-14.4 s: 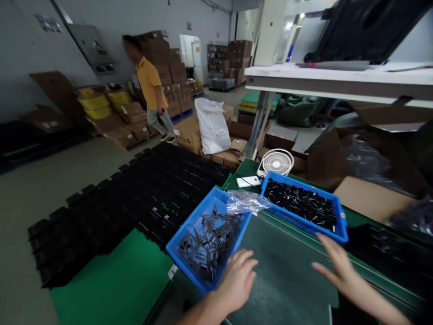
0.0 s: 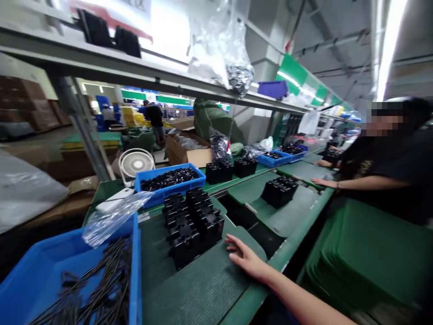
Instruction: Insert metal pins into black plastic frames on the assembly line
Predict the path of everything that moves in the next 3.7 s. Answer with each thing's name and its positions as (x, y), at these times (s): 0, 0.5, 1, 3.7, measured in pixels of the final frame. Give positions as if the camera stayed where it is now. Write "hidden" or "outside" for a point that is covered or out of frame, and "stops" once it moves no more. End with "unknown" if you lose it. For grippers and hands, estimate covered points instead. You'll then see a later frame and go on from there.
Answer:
black plastic frame: (196, 237) (196, 237) (206, 279) (192, 221)

